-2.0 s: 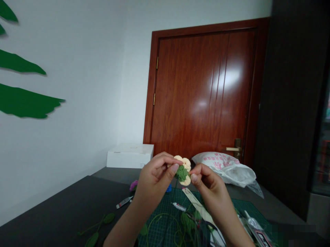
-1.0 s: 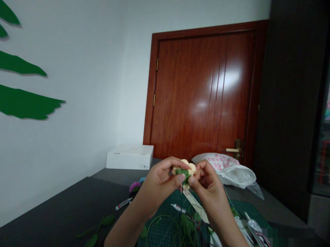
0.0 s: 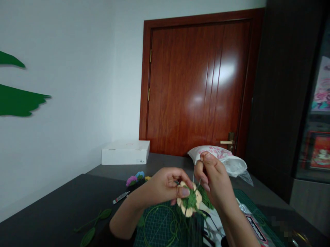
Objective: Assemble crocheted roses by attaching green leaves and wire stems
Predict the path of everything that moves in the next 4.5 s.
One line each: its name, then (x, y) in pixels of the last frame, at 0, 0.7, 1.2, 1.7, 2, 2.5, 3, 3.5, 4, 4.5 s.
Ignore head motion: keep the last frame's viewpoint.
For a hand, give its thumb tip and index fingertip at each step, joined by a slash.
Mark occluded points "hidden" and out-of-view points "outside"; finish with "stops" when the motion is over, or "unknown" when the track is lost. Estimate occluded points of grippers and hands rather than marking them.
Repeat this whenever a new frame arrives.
peach crocheted rose with green base and wire stem: (190, 200) (192, 207) (192, 205) (175, 177) (175, 175) (173, 161) (172, 161) stops
metal yarn needle: (201, 161) (213, 147) (217, 146) (187, 162) (186, 164) (186, 162) (184, 163) stops
left hand: (194, 194)/(191, 189) (199, 203)/(196, 199) (196, 199)/(196, 190) (178, 167)/(178, 164) (180, 166)/(178, 161) (173, 160)/(175, 157) (170, 158)/(171, 155) stops
right hand: (204, 152)/(202, 169) (211, 149)/(207, 162) (212, 148)/(209, 155) (178, 168)/(183, 177) (177, 171)/(181, 174) (191, 159)/(189, 163) (193, 166)/(190, 169) (192, 168)/(188, 171) stops

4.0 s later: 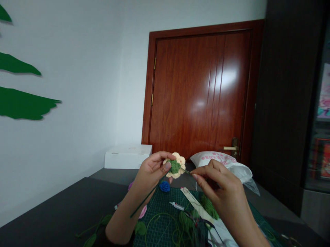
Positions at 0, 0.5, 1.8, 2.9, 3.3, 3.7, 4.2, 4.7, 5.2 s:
peach crocheted rose with green base and wire stem: (175, 165) (175, 165) (176, 167) (179, 176) (183, 188) (191, 202) (193, 217) (192, 205) (174, 176)
metal yarn needle: (187, 171) (187, 171) (183, 173) hidden hidden (204, 170) (216, 154) (211, 155) (213, 152)
left hand: (175, 164)/(174, 160) (174, 164)/(174, 161) (176, 168)/(175, 161) (185, 178)/(183, 172) (192, 193)/(187, 180) (200, 205)/(197, 193) (203, 221)/(202, 217) (197, 197)/(192, 194) (177, 171)/(173, 170)
right hand: (197, 175)/(192, 178) (198, 175)/(193, 178) (188, 173)/(184, 179) (185, 175)/(188, 175) (187, 179)/(191, 186) (204, 160)/(202, 179) (213, 157)/(213, 168) (210, 157)/(208, 163) (209, 160)/(206, 162)

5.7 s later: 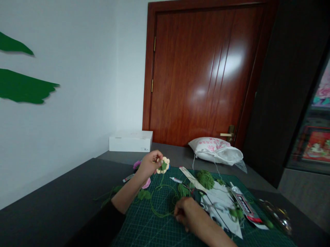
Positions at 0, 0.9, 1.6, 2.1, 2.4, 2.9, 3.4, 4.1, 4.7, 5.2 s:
peach crocheted rose with green base and wire stem: (163, 165) (167, 186) (173, 187) (173, 192) (174, 192) (177, 190) (180, 188) stops
scissors with light blue handles: (217, 215) (217, 215) (183, 208) (182, 211) (182, 207) (183, 204) (185, 203) (187, 200) (187, 204) (185, 204)
left hand: (163, 164)/(161, 161) (168, 182)/(163, 183) (171, 182)/(166, 185) (171, 180)/(167, 187) (173, 180)/(168, 187) (171, 177)/(168, 183) (170, 177)/(169, 186) (171, 179)/(170, 186) (171, 179)/(168, 184) (168, 179)/(167, 182)
right hand: (180, 216)/(175, 219) (227, 218)/(225, 217) (184, 214)/(185, 219) (183, 211)/(179, 216) (185, 206)/(177, 213) (187, 204)/(180, 210) (188, 204)/(180, 206) (191, 200)/(186, 207) (188, 206)/(183, 207) (187, 206)/(181, 206)

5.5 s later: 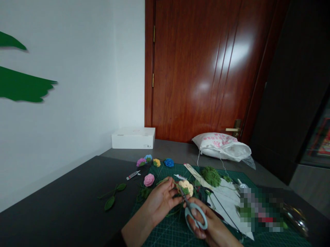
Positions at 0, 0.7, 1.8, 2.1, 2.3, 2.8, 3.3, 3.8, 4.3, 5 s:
peach crocheted rose with green base and wire stem: (186, 189) (187, 188) (190, 187) (186, 189) (185, 193) (181, 189) (182, 193) (183, 196) (182, 198) (179, 187)
scissors with light blue handles: (192, 209) (192, 209) (195, 207) (197, 207) (200, 204) (205, 203) (202, 206) (202, 208) (202, 207) (208, 199)
left hand: (174, 180)/(172, 182) (172, 178)/(169, 187) (172, 181)/(170, 184) (179, 186)/(176, 180) (188, 197)/(186, 179) (181, 187)/(184, 179) (184, 191)/(188, 188) (185, 191)/(189, 195) (184, 192)/(189, 196) (181, 189)/(184, 184)
right hand: (193, 209)/(187, 210) (193, 210)/(186, 210) (196, 208)/(191, 208) (200, 206)/(193, 207) (206, 203)/(199, 210) (208, 210)/(201, 194) (204, 213)/(196, 198) (204, 214)/(196, 200) (203, 215)/(195, 203) (213, 206)/(206, 197)

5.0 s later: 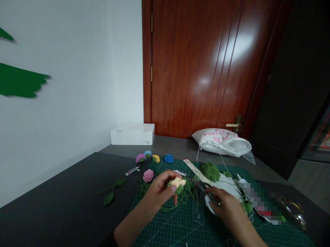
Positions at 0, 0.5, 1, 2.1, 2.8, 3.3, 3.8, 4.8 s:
peach crocheted rose with green base and wire stem: (177, 184) (179, 185) (183, 183) (163, 188) (168, 190) (173, 190) (175, 194) (178, 193)
scissors with light blue handles: (206, 196) (205, 210) hidden (204, 221) stops
left hand: (178, 186)/(182, 181) (178, 192)/(184, 183) (172, 184)/(181, 179) (179, 198)/(173, 196) (177, 192)/(173, 184) (173, 185)/(174, 181) (178, 196)/(182, 185) (175, 199)/(179, 179)
right hand: (211, 202)/(205, 192) (211, 204)/(201, 197) (190, 197)/(188, 206) (172, 196)/(169, 181) (175, 193)/(171, 190) (178, 191)/(176, 199) (179, 192)/(176, 194) (182, 190)/(184, 197)

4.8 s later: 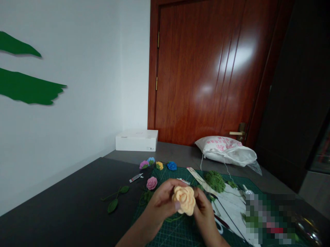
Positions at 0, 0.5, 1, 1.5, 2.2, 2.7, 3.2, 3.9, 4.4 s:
peach crocheted rose with green base and wire stem: (184, 200) (176, 215) (182, 202) (179, 204) (184, 199) (181, 202) (184, 195) (186, 196) (173, 193)
left hand: (183, 206)/(186, 186) (182, 196)/(184, 195) (185, 203)/(187, 187) (183, 202)/(185, 193) (183, 195)/(186, 185) (178, 191)/(185, 183) (174, 184)/(187, 178) (185, 206)/(184, 181) (187, 200)/(183, 191)
right hand: (188, 198)/(190, 206) (184, 202)/(185, 211) (187, 196)/(189, 204) (186, 199)/(188, 207) (187, 197)/(189, 204) (186, 198)/(187, 204) (192, 196)/(191, 197) (188, 194)/(192, 200) (180, 198)/(179, 203)

